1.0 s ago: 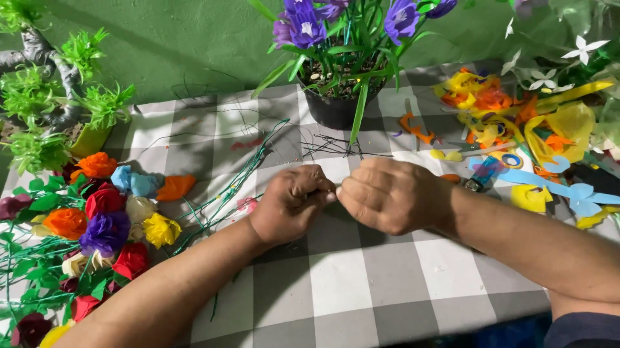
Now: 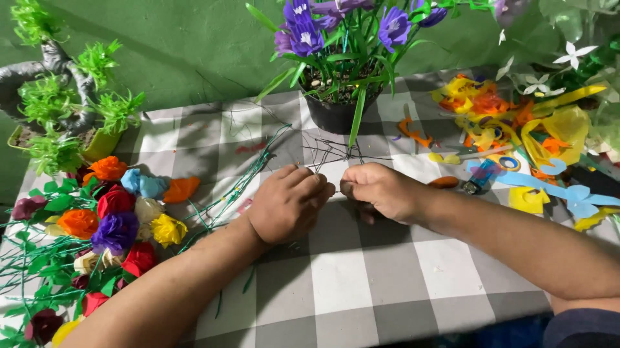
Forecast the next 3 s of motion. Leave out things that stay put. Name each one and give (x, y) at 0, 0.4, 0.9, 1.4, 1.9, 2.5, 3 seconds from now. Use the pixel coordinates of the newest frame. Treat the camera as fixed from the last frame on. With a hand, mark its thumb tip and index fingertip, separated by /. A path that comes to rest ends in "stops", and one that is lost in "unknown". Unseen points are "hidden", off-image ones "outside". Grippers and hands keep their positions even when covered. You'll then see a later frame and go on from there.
thin black wire piece: (338, 191) (332, 188) (337, 193) (333, 180) (336, 184) (335, 166) (338, 174)
left hand: (326, 191)/(326, 195) (323, 187)/(331, 192) (327, 196)/(326, 196) (321, 176)/(327, 185) (323, 186)/(327, 182) (329, 174)/(330, 175) (336, 186)/(338, 184)
right hand: (344, 193)/(345, 200) (341, 193)/(333, 195) (341, 195)/(346, 205) (349, 177)/(344, 181) (345, 181)/(345, 188) (352, 166)/(352, 166) (346, 180)/(348, 174)

